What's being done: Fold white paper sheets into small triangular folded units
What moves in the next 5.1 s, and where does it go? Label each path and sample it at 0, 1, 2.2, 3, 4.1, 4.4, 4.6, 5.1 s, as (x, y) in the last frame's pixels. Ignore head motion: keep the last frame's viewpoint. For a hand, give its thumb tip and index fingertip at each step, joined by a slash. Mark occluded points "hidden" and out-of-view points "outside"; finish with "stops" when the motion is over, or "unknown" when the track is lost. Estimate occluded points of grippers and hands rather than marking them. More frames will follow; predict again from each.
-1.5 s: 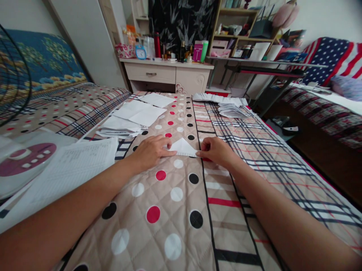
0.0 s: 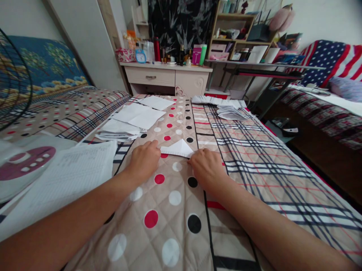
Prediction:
folded white paper: (179, 149) (185, 133) (197, 145) (199, 145) (194, 141) (191, 143) (190, 144) (193, 153)
left hand: (154, 152)/(156, 156) (191, 137)/(189, 134) (199, 139)/(198, 133) (191, 146)/(201, 127) (189, 150)/(190, 152) (191, 147)/(187, 146) (191, 147)/(187, 131) (187, 144)/(192, 139)
right hand: (192, 162)/(192, 165) (192, 147)/(192, 150) (196, 141)/(194, 143) (197, 145)/(199, 143) (195, 142)/(196, 149) (199, 135)/(197, 144) (195, 141)/(196, 144) (194, 140)/(198, 150)

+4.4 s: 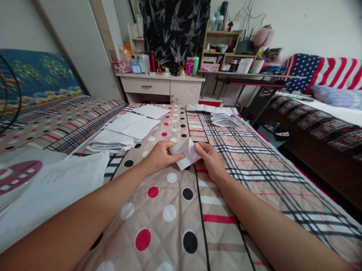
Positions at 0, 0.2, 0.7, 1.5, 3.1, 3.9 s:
folded white paper: (186, 153) (184, 153) (187, 163) (186, 166) (179, 160) (185, 155)
left hand: (185, 157)/(181, 156) (186, 157)/(182, 140) (182, 153)/(186, 148) (183, 153)/(188, 153) (188, 152)/(188, 156) (185, 148)/(181, 141)
right hand: (193, 145)/(192, 153) (189, 150)/(190, 153) (188, 149)/(193, 159) (187, 152)/(195, 161) (184, 155)/(185, 152) (190, 148)/(186, 145)

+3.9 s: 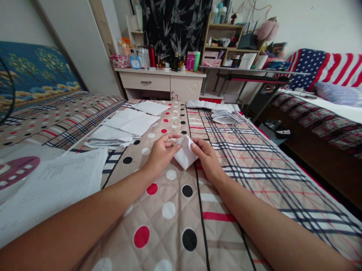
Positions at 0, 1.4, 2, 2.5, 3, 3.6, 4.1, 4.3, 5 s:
folded white paper: (185, 152) (184, 158) (185, 158) (185, 163) (184, 163) (180, 159) stops
left hand: (185, 145)/(180, 138) (190, 148)/(185, 144) (190, 149)/(185, 147) (191, 151)/(185, 152) (187, 152)/(186, 156) (183, 143)/(180, 150) (183, 147)/(180, 146) (180, 146)/(179, 148) (180, 149)/(179, 148)
right hand: (190, 145)/(186, 142) (192, 149)/(192, 152) (193, 151)/(190, 145) (192, 150)/(191, 151) (192, 144)/(187, 150) (186, 149)/(187, 154) (186, 151)/(187, 155) (186, 154)/(190, 156) (181, 160)/(184, 142)

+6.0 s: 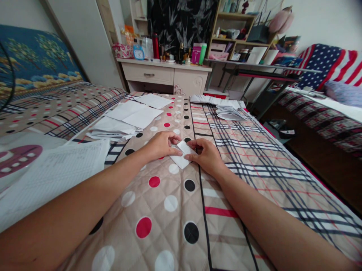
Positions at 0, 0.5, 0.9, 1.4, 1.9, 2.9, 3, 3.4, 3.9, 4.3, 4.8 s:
left hand: (183, 155)/(181, 141) (183, 146)/(181, 143) (182, 156)/(182, 151) (176, 155)/(176, 152) (171, 154)/(175, 157) (167, 153)/(174, 158) (169, 153)/(174, 156) (168, 151)/(170, 152) (172, 155)/(164, 161) (187, 163)/(171, 153) (185, 164)/(172, 150)
right hand: (185, 157)/(187, 144) (186, 155)/(189, 142) (188, 156)/(188, 152) (188, 155)/(190, 156) (195, 155)/(187, 159) (191, 157)/(187, 162) (192, 156)/(187, 162) (196, 156)/(187, 159) (194, 157)/(186, 161) (193, 157)/(187, 162) (197, 152)/(191, 155)

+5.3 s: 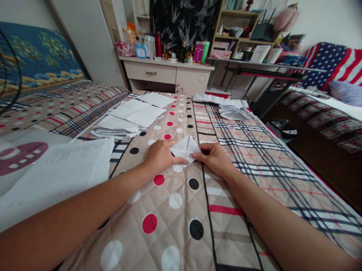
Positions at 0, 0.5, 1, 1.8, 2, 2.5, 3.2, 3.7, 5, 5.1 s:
folded white paper: (186, 148) (187, 151) (190, 140) (188, 142) (188, 146) (187, 151) (187, 155) (187, 158) stops
left hand: (188, 162)/(175, 154) (184, 149)/(180, 159) (191, 153)/(187, 157) (190, 147)/(188, 154) (177, 131)/(183, 140) (184, 153)/(184, 147) (182, 153)/(183, 151) (177, 154)/(181, 156) (184, 154)/(182, 159) (182, 154)/(182, 160)
right hand: (192, 154)/(194, 158) (193, 154)/(192, 156) (193, 145)/(202, 153) (196, 143)/(197, 150) (196, 144)/(200, 153) (192, 153)/(191, 145) (193, 153)/(190, 154) (200, 153)/(191, 158) (197, 155)/(188, 161) (197, 155)/(187, 160)

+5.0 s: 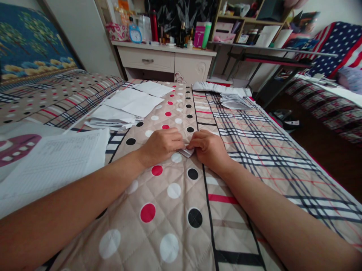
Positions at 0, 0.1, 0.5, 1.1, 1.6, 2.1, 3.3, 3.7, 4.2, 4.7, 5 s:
folded white paper: (187, 151) (187, 151) (186, 152) (187, 151) (188, 150) (188, 148) (187, 143) (187, 143) (188, 143) (188, 147) (187, 146)
left hand: (183, 145)/(181, 150) (180, 145)/(181, 150) (180, 146)/(182, 151) (177, 148)/(181, 152) (187, 155)/(181, 154) (189, 155)/(184, 141) (190, 148)/(179, 145) (189, 148)/(178, 143) (190, 149)/(177, 144) (190, 152)/(179, 147) (191, 153)/(178, 148)
right hand: (197, 145)/(187, 151) (196, 146)/(186, 151) (193, 146)/(185, 152) (190, 147)/(186, 153) (190, 148)/(185, 152) (201, 145)/(193, 139) (189, 142)/(190, 134) (195, 138)/(189, 134) (198, 136)/(197, 148) (194, 135)/(203, 154) (186, 144)/(189, 139)

